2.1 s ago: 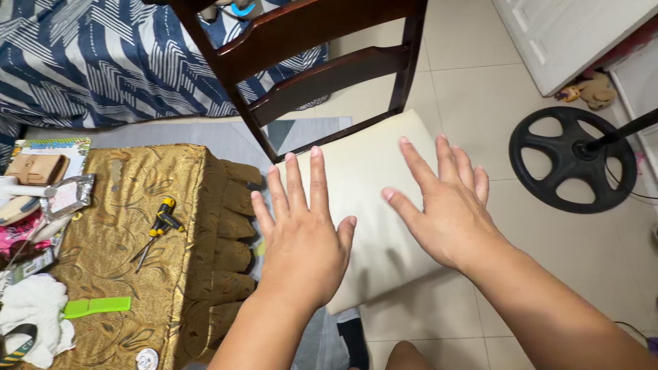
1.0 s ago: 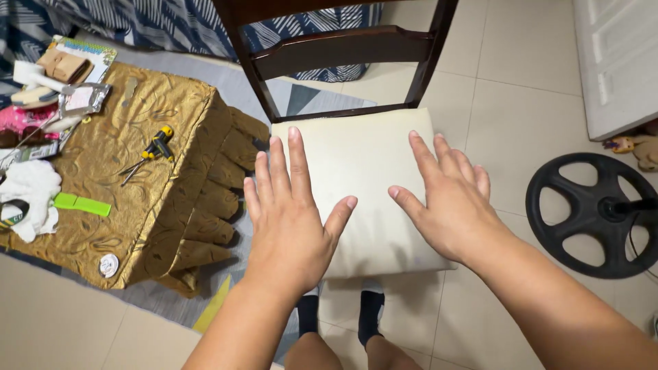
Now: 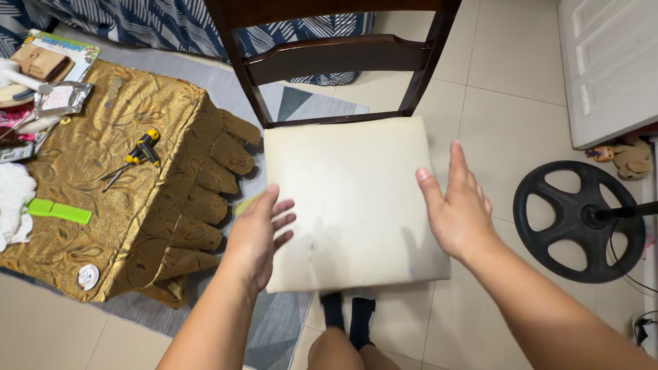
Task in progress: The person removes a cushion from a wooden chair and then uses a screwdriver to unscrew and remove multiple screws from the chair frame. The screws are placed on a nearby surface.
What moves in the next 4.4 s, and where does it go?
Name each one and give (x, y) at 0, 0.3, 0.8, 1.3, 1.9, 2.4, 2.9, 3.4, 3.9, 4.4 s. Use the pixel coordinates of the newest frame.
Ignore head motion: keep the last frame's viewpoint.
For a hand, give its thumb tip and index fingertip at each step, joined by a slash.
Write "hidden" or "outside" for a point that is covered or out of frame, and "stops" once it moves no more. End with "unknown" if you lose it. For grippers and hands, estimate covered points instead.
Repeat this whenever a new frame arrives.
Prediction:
cream seat cushion with blue patterned underside: (353, 201) (353, 201) (350, 203) (353, 189) (355, 249) (343, 270) (281, 311) outside outside outside
left hand: (273, 189)/(281, 190) (309, 204)/(288, 195) (295, 223)/(262, 219) (295, 213)/(278, 231) (229, 243)/(245, 256) (210, 284)/(240, 280) (246, 351)/(238, 317) outside outside outside/(75, 363)
right hand: (418, 173)/(459, 142) (384, 210)/(404, 167) (397, 224)/(435, 191) (410, 191)/(419, 196) (424, 210)/(438, 227) (443, 293)/(447, 284) outside outside outside outside

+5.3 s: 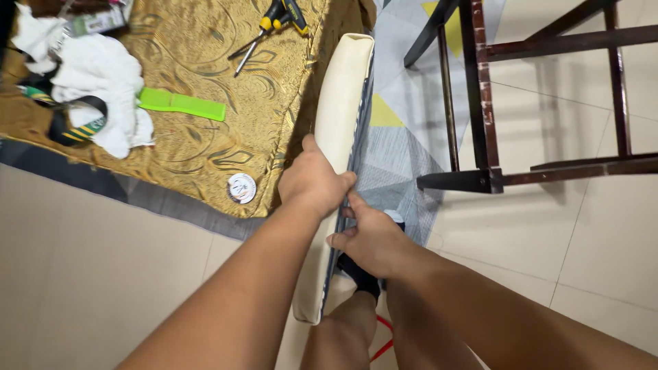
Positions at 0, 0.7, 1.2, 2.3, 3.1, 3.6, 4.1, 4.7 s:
cream seat cushion with blue patterned underside: (341, 164) (347, 160) (334, 137) (329, 168) stops
yellow and black T-handle screwdriver: (288, 15) (288, 15) (288, 15) (288, 15) outside outside hidden hidden
left hand: (353, 179)/(312, 148) (349, 162)/(323, 139) (328, 144)/(335, 117) (260, 23)/(233, 14) outside outside unknown
right hand: (330, 240)/(350, 186) (348, 206)/(350, 170) (369, 129)/(364, 102) outside outside outside unknown

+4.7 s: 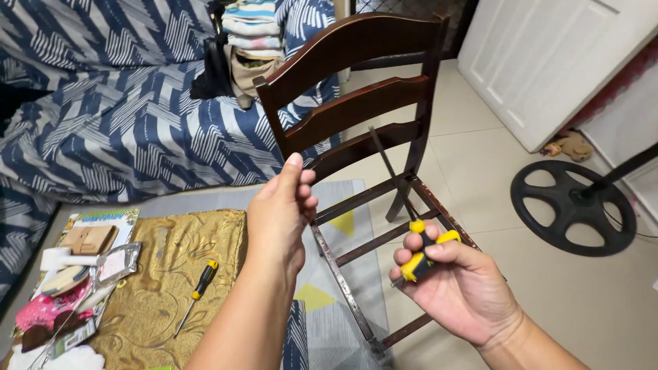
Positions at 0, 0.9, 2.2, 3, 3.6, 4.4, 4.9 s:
dark wooden chair: (362, 198) (371, 170) (385, 130) (386, 173) (404, 197) stops
yellow and black T-handle screwdriver: (425, 245) (359, 144) (426, 171) (440, 250) (423, 288) (429, 295) (422, 290)
left hand: (296, 163)/(309, 176) (312, 98)/(292, 92) (389, 157)/(364, 131) (366, 203)/(350, 157) (382, 191)/(380, 183) (370, 216)/(377, 180) (370, 214)/(375, 182)
right hand: (432, 252)/(436, 237) (363, 151)/(359, 130) (434, 181)/(436, 159) (443, 259)/(439, 237) (421, 307)/(409, 285) (409, 309)/(408, 309) (420, 318)/(410, 316)

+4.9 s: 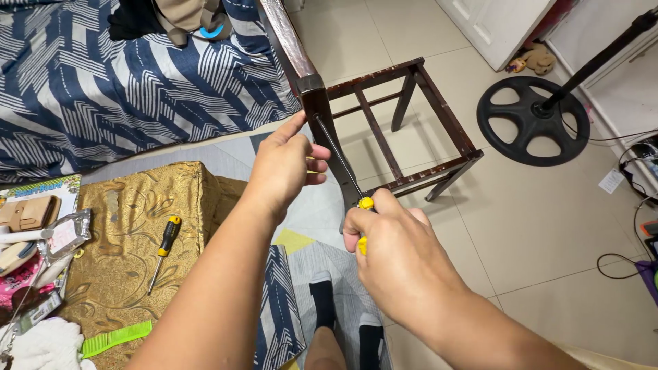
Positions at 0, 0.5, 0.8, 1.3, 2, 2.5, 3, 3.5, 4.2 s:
yellow and black T-handle screwdriver: (366, 216) (353, 241) (345, 243) (355, 237) (351, 223) (355, 232) (356, 208) (354, 227) (359, 234)
left hand: (304, 145)/(310, 111) (313, 134)/(313, 109) (332, 143)/(335, 164) (341, 144)/(351, 160) (322, 150)/(328, 115) (316, 154)/(328, 112) (315, 140)/(320, 114) (338, 156)/(335, 166) (331, 161)/(343, 167)
right hand: (365, 245)/(354, 244) (355, 252)/(334, 182) (339, 259)/(333, 173) (369, 232)/(361, 220) (369, 196)/(370, 239) (331, 217)/(347, 235) (363, 255)/(364, 244) (326, 269)/(374, 199) (374, 248)/(380, 206)

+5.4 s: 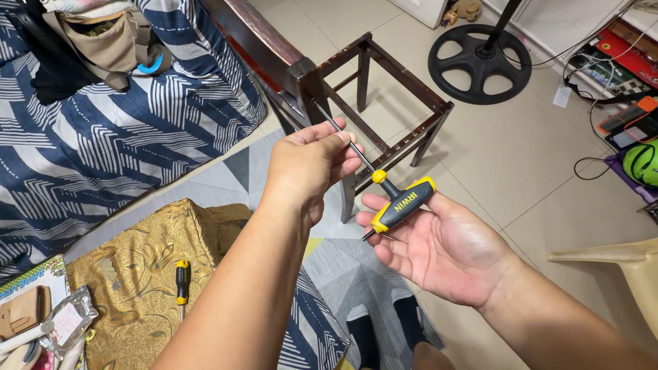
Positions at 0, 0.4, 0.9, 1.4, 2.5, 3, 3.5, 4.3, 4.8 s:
right hand: (420, 184)/(367, 204) (419, 185)/(368, 222) (413, 201)/(386, 175) (435, 192)/(368, 221) (410, 201)/(382, 188) (425, 210)/(426, 159) (414, 181)/(376, 218) (425, 200)/(390, 202) (416, 184)/(381, 203)

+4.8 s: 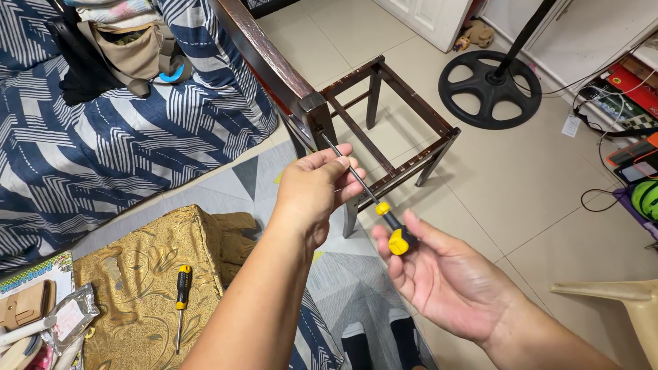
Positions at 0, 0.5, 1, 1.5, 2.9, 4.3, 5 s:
right hand: (416, 213)/(382, 227) (413, 246)/(370, 209) (441, 228)/(394, 213) (408, 220)/(374, 227) (418, 248)/(401, 190) (419, 214)/(386, 229) (413, 198)/(372, 209)

